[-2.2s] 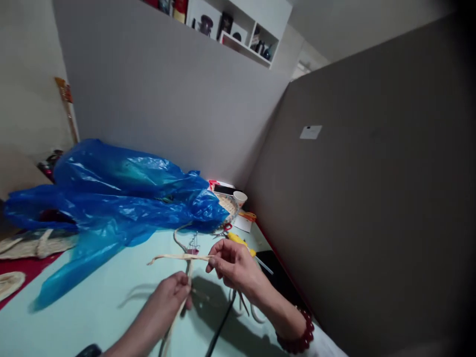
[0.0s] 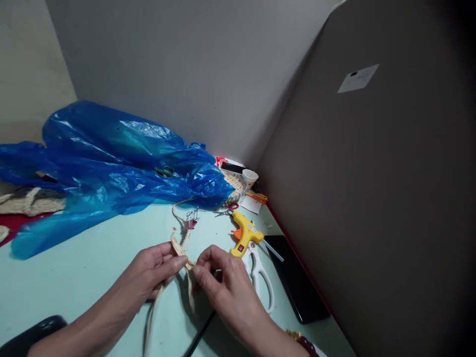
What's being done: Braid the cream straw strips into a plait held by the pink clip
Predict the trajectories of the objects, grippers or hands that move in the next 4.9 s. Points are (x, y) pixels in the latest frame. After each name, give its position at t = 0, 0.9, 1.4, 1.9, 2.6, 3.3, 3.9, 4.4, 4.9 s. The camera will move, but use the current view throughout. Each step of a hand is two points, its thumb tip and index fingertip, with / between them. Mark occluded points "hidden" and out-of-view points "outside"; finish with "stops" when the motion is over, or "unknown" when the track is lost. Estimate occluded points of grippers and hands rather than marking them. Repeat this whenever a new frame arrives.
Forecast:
long cream straw strip: (189, 265) (194, 268) (211, 292) (195, 289) (198, 299) (203, 300) stops
cream straw plait with loose strands: (181, 252) (185, 259) (182, 250) (183, 257) (181, 261) (180, 262) (179, 263) (180, 261) (182, 254)
left hand: (200, 259)/(190, 261) (197, 261)/(189, 269) (197, 260)/(180, 268) (200, 273)/(196, 263) (200, 272)/(198, 266) (202, 272)/(200, 262) (200, 272)/(200, 263) (197, 271)/(198, 262) (197, 270)/(193, 269)
right hand: (194, 266)/(197, 279) (195, 258)/(198, 280) (196, 260)/(198, 267) (193, 261)/(193, 279) (195, 260)/(195, 278) (197, 260)/(199, 279) (194, 265)/(196, 278) (193, 261)/(194, 273) (196, 260)/(198, 271)

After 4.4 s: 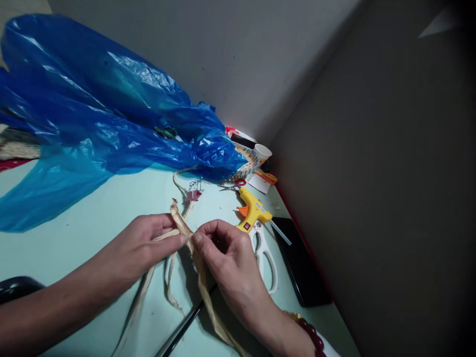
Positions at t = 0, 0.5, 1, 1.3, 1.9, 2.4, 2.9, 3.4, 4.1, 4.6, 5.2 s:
long cream straw strip: (202, 278) (205, 277) (205, 286) (204, 283) (189, 272) (188, 276) (187, 281) (183, 286) (185, 299) (187, 282) (199, 304)
cream straw plait with loose strands: (178, 233) (181, 225) (181, 228) (180, 223) (185, 223) (182, 223) (184, 224) (185, 225) (186, 232) stops
left hand: (198, 247)/(199, 236) (198, 246)/(192, 243) (205, 246)/(197, 240) (201, 235)/(187, 241) (202, 242)/(191, 243) (201, 242)/(190, 243) (200, 244)/(194, 242) (201, 244)/(191, 242) (200, 248)/(187, 248) (199, 244)/(187, 249) (193, 238)/(184, 245)
right hand: (194, 234)/(194, 247) (197, 234)/(198, 245) (198, 240)/(197, 253) (199, 243)/(198, 252) (192, 236)/(194, 242) (188, 242)/(191, 251) (192, 236)/(194, 248) (190, 237)/(192, 247) (188, 244)/(192, 247) (190, 242)/(192, 249) (193, 241)/(189, 251)

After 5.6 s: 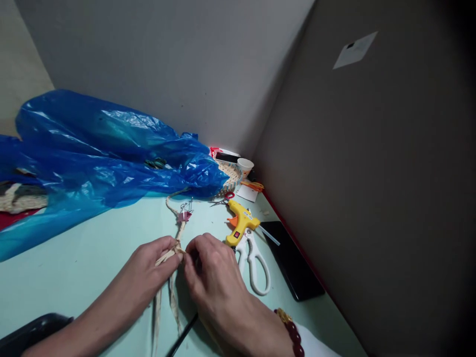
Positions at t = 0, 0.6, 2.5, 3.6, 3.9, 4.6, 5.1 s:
long cream straw strip: (195, 313) (192, 312) (290, 230) (191, 248) (188, 252) (282, 225) (281, 225)
right hand: (187, 257)/(187, 263) (186, 261)/(186, 268) (235, 212)/(235, 207) (197, 253)/(198, 264) (195, 258)/(193, 271) (198, 260)/(203, 276) (191, 251)/(200, 272)

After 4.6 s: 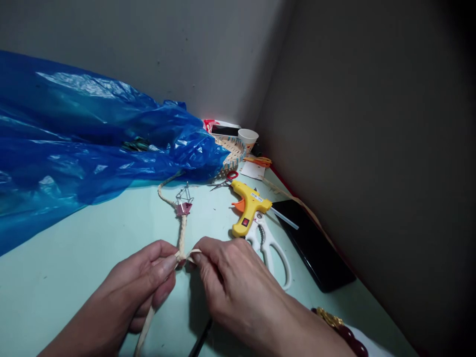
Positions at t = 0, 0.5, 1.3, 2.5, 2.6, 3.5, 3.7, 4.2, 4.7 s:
long cream straw strip: (306, 208) (306, 209) (304, 207) (296, 197) (295, 198) (295, 198) (299, 199) stops
cream straw plait with loose strands: (181, 255) (174, 251) (175, 252) (174, 247) (176, 248) (174, 243) stops
left hand: (190, 251)/(177, 270) (182, 252)/(178, 259) (190, 255)/(178, 266) (180, 250)/(177, 266) (184, 253)/(176, 264) (174, 245)/(178, 250) (178, 245)/(178, 253) (179, 240)/(171, 273) (178, 243)/(177, 263)
right hand: (199, 260)/(207, 280) (188, 253)/(202, 279) (194, 269)/(197, 280) (183, 257)/(186, 270) (184, 256)/(187, 268) (178, 245)/(188, 263) (177, 243)/(185, 265) (179, 247)/(182, 267) (177, 243)/(181, 276)

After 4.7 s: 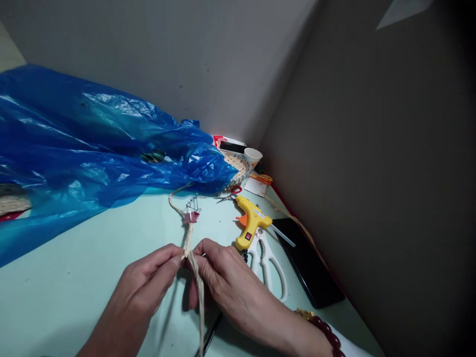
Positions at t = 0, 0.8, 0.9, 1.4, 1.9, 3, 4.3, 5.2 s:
long cream straw strip: (297, 221) (300, 224) (298, 224) (289, 224) (288, 226) (296, 226) (301, 224) (306, 225)
left hand: (193, 251)/(188, 270) (192, 248)/(184, 272) (188, 248)/(181, 269) (191, 250)/(185, 270) (189, 252)/(187, 266) (190, 255)/(183, 269) (197, 264)/(190, 277) (177, 275)/(176, 300)
right hand: (191, 251)/(194, 281) (188, 254)/(191, 273) (189, 255)/(192, 273) (185, 256)/(190, 274) (187, 256)/(193, 271) (194, 261)/(197, 276) (192, 263)/(199, 285) (191, 263)/(195, 285)

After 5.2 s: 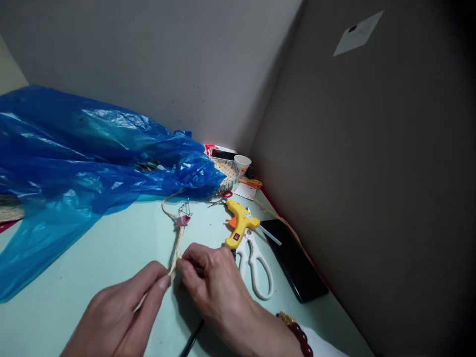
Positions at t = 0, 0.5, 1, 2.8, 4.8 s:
right hand: (180, 263)/(184, 283) (173, 264)/(167, 292) (185, 257)/(192, 283) unknown

